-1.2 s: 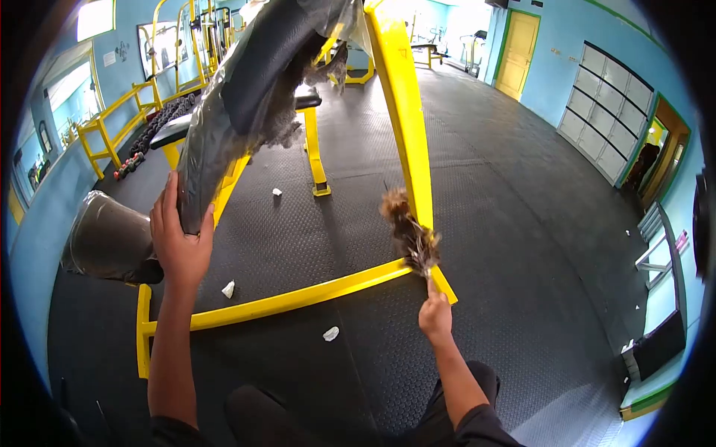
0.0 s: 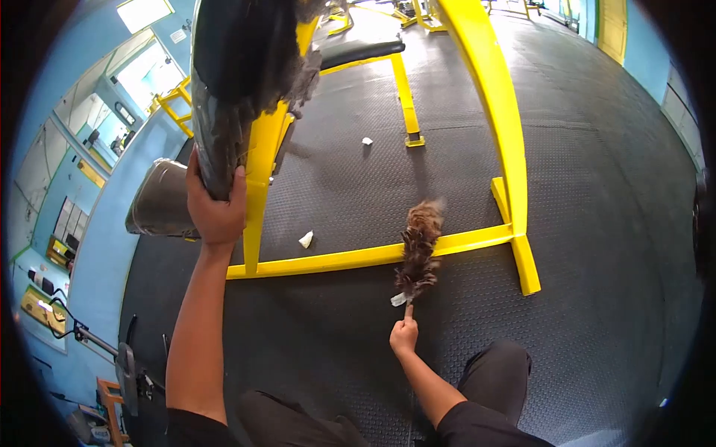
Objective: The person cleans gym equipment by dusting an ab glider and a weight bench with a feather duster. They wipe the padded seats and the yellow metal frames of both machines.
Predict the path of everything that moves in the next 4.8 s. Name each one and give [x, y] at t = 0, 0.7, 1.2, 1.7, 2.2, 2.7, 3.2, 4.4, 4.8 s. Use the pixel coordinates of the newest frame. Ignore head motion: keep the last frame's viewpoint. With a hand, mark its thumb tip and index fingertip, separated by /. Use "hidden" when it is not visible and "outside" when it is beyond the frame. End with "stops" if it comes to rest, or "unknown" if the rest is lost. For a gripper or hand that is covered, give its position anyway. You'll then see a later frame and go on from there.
brown feather duster: [418, 255] [313, 276] [265, 266] [280, 194] [345, 54] outside [314, 197] [270, 290] [238, 255]
left hand: [240, 171]/[199, 150] [240, 171]/[200, 150] [239, 172]/[199, 151] [239, 173]/[198, 149] [235, 174]/[193, 146] [234, 174]/[190, 147] [229, 179]/[192, 149] [238, 178]/[197, 150] [231, 184]/[186, 156]
right hand: [398, 323]/[405, 305] [325, 334]/[328, 316] [274, 317]/[275, 302] [271, 290]/[277, 265] [330, 234]/[347, 187] [487, 265]/[510, 210] [368, 305]/[366, 280] [312, 321]/[302, 307] [282, 321]/[278, 303]

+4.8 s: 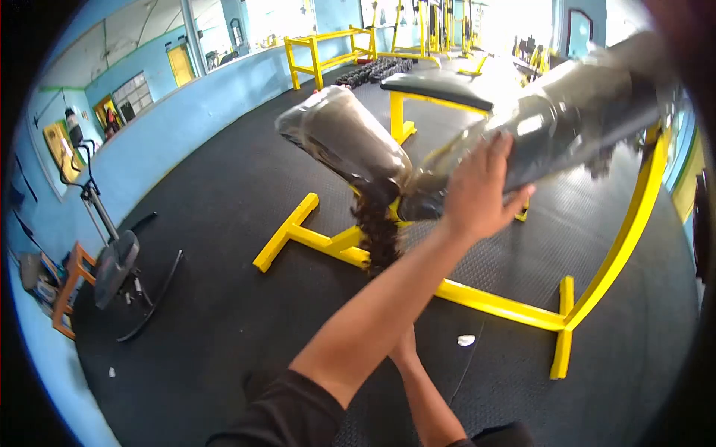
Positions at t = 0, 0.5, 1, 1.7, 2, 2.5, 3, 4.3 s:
brown feather duster: [378, 232] [360, 219] [318, 235] [303, 195] [282, 225] [280, 187] [302, 254] [534, 341]
left hand: [527, 190]/[503, 135] [338, 285]/[338, 256] [271, 275]/[265, 265] [276, 285]/[268, 280] [273, 291]/[265, 287] [262, 296]/[256, 290] [263, 298]/[259, 291] [341, 329]/[344, 312]
right hand: [389, 318]/[394, 298] [343, 298]/[353, 279] [309, 293]/[315, 278] [320, 226]/[319, 215] [307, 258]/[301, 246] [299, 198]/[303, 198] [332, 286]/[330, 276] [556, 387]/[558, 375]

